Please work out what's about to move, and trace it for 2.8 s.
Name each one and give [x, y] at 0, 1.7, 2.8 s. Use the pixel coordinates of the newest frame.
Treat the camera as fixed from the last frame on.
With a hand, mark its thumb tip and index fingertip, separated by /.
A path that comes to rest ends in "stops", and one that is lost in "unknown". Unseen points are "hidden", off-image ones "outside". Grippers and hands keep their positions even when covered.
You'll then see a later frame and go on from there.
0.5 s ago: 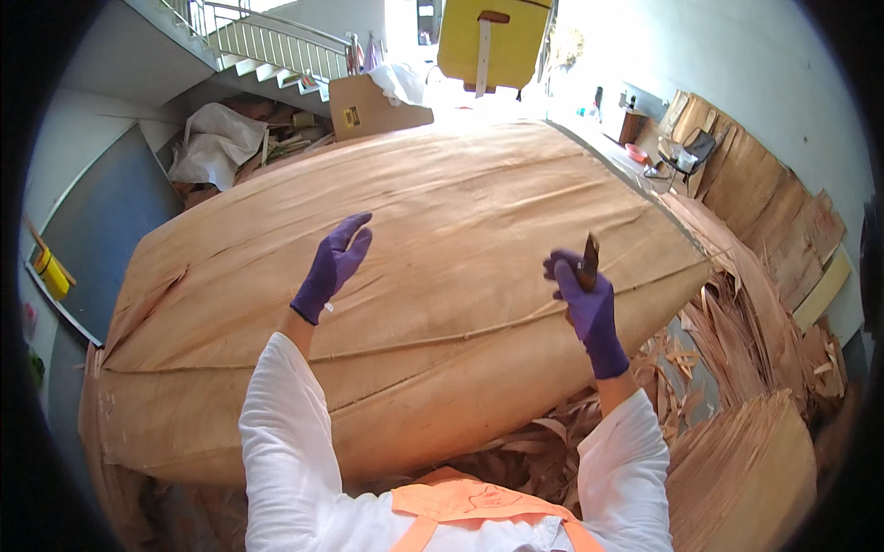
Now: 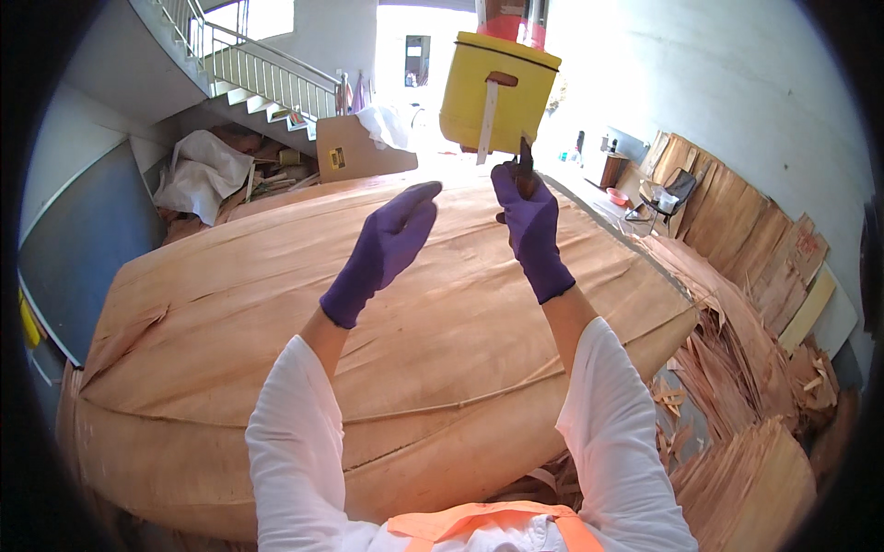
wooden-handled knife: [525, 177] [651, 253] [629, 293]
white tape strip: [485, 135] [633, 229] [617, 280]
right hand: [499, 170]/[502, 172] [645, 251]/[633, 249] [622, 289]/[619, 292]

